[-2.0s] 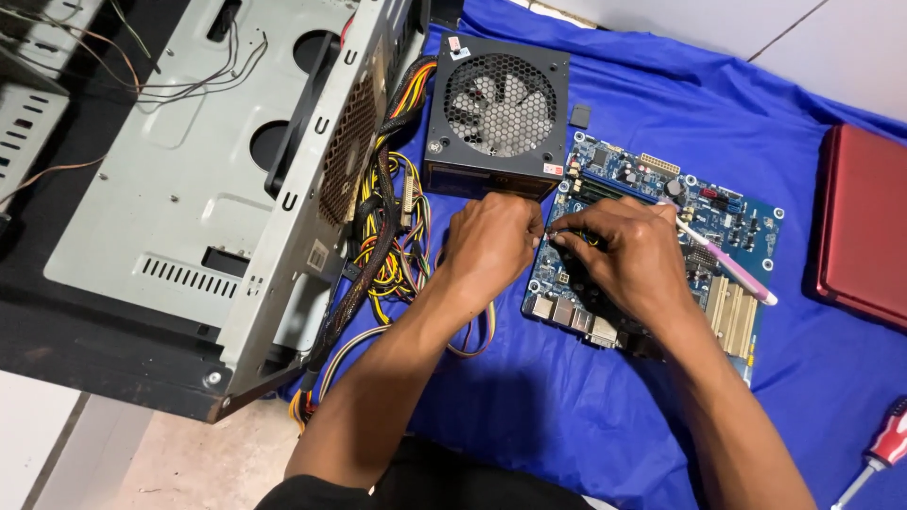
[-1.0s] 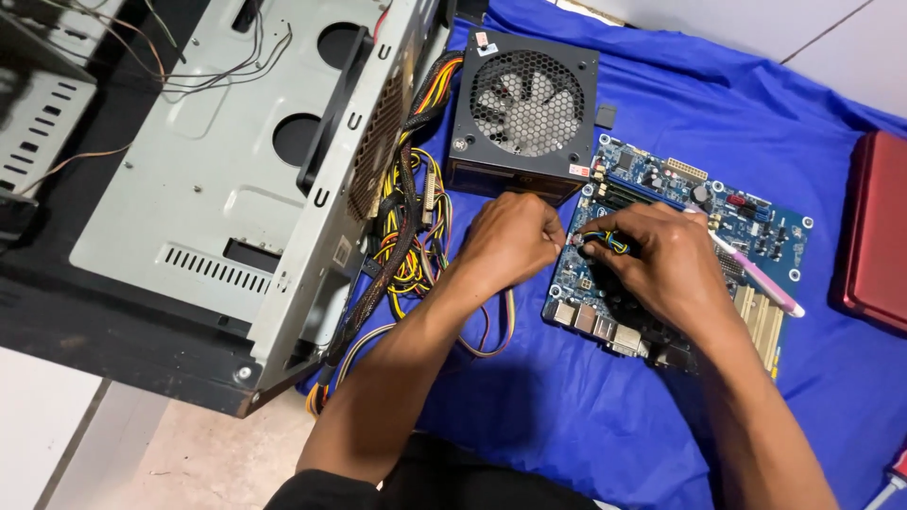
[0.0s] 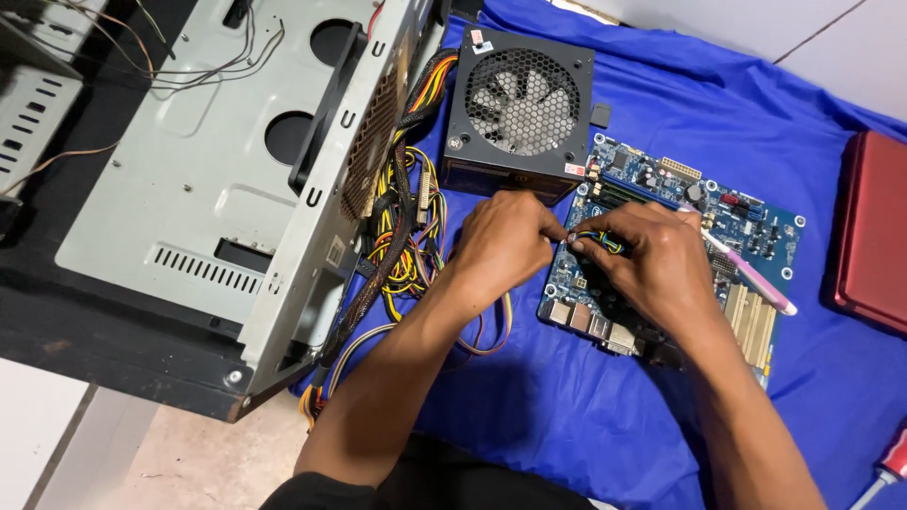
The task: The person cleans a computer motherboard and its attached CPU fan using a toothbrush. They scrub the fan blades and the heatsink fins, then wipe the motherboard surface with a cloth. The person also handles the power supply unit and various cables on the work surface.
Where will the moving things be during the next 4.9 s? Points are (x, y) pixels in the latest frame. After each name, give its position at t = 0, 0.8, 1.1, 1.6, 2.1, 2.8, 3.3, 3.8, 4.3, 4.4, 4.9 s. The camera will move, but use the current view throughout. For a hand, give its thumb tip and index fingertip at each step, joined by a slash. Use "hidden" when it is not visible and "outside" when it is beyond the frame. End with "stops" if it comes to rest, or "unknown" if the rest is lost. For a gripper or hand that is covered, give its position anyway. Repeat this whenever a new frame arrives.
black CPU fan with blue label: hidden hidden hidden (667, 263) (667, 263) (667, 263) (663, 261) (670, 252) (675, 245) (670, 250) (663, 255)
left hand: (537, 237)/(565, 238) (536, 235)/(564, 236) (534, 233)/(564, 236) (531, 236)/(569, 231) (538, 233)/(565, 229) (589, 271)/(643, 222) (599, 281)/(636, 228) (612, 262)/(643, 222) (622, 260)/(646, 227) (619, 263)/(646, 231) (604, 263)/(640, 232)
right hand: (577, 245)/(580, 234) (580, 251)/(580, 235) (580, 246)/(580, 235) (572, 328)/(571, 286) outside (689, 338)/(700, 243) (688, 299)/(692, 231) (688, 284)/(703, 240) (696, 276)/(715, 241) (692, 280)/(709, 247) (686, 286)/(700, 257)

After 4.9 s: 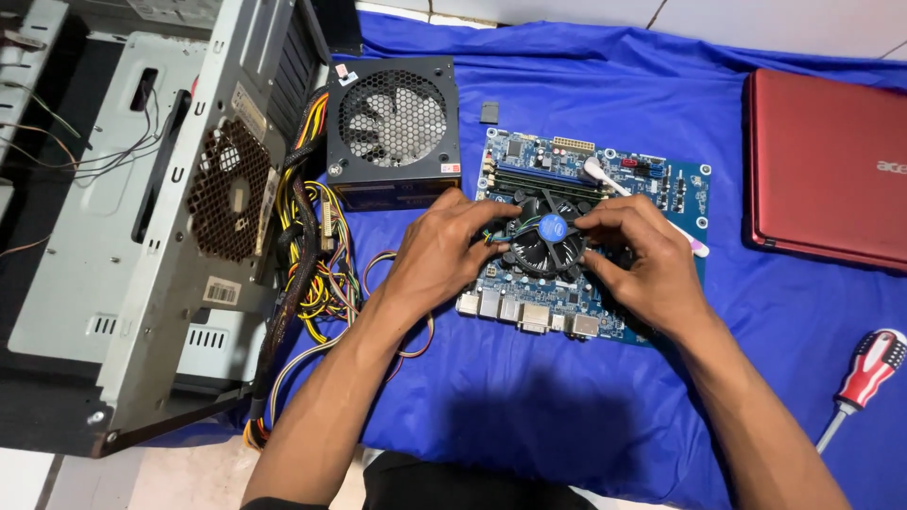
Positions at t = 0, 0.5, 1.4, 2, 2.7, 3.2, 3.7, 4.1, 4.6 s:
left hand: (498, 247)/(518, 211) (486, 251)/(509, 205) (503, 262)/(497, 241) (510, 269)/(493, 252) (513, 258)/(495, 243) (505, 265)/(498, 238) (504, 266)/(498, 246) (507, 262)/(493, 250) (511, 265)/(498, 242)
right hand: (582, 253)/(581, 223) (591, 265)/(593, 253) (585, 274)/(587, 268) (574, 283)/(585, 270) (569, 266)/(586, 261) (568, 270)/(585, 265) stops

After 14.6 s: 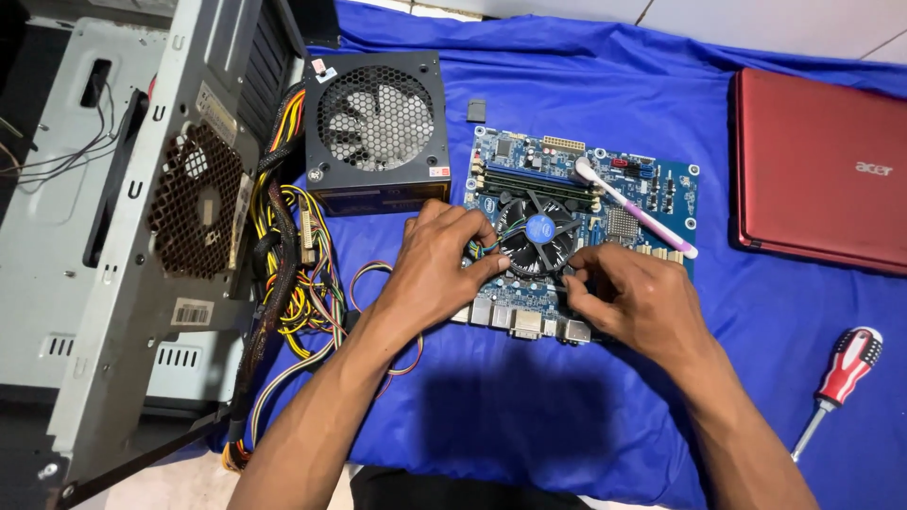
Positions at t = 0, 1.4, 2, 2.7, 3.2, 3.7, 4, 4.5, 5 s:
left hand: (503, 265)/(490, 250) (503, 266)/(490, 249) (512, 272)/(486, 253) (511, 270)/(486, 251) (511, 273)/(486, 253) (532, 297)/(526, 183) (532, 291)/(536, 190) (534, 290)/(533, 190) (533, 291)/(541, 197)
right hand: (568, 276)/(576, 270) (556, 283)/(577, 281) (562, 284)/(580, 275) (561, 281)/(575, 278) (574, 274)/(573, 274) (555, 281)/(575, 278) (559, 288)/(582, 278) (568, 284)/(578, 274) (564, 285)/(584, 287)

